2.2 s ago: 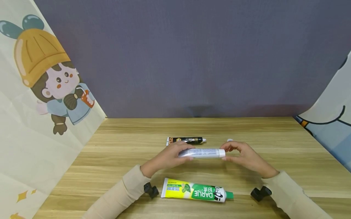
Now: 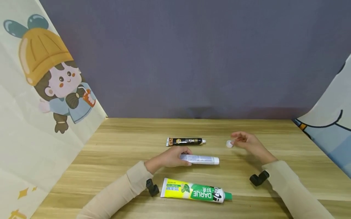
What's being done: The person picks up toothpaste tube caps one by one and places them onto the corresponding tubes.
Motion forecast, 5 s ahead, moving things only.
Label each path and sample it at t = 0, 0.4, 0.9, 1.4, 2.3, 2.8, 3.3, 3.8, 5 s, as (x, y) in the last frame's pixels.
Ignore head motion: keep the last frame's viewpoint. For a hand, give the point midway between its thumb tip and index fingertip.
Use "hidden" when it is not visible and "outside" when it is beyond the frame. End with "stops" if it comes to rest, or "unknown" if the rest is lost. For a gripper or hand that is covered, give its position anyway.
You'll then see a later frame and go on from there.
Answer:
left hand: (193, 162) (193, 163) (193, 163) (192, 163) (191, 163) (184, 151) (185, 145) (189, 140) (187, 143)
right hand: (234, 140) (235, 139) (233, 139) (233, 143) (231, 144) (231, 144) (232, 144) (231, 146) (228, 147)

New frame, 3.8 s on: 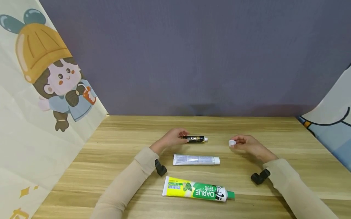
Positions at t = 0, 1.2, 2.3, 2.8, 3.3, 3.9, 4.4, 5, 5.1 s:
black toothpaste tube: (188, 139) (188, 139) (187, 138) (188, 139) (192, 144) (195, 147) (196, 148) stops
white cap of the black tube: (232, 144) (229, 144) (229, 145) (228, 144) (225, 146) (221, 147) stops
left hand: (191, 138) (188, 142) (188, 140) (187, 141) (191, 146) (194, 149) (195, 150) stops
right hand: (233, 145) (231, 146) (231, 147) (229, 146) (225, 148) (221, 149) (219, 150) stops

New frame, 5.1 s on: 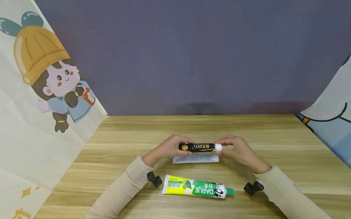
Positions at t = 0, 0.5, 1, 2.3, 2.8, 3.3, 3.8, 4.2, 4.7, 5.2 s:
right hand: (218, 150) (219, 150) (219, 148) (219, 148) (219, 146) (219, 148) (220, 148) (220, 148) (223, 151) (218, 143)

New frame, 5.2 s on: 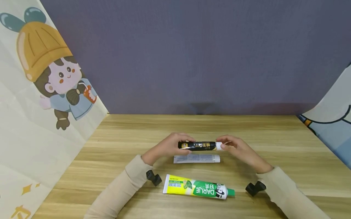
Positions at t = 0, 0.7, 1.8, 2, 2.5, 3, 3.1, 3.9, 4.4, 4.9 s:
right hand: (221, 143) (222, 146) stops

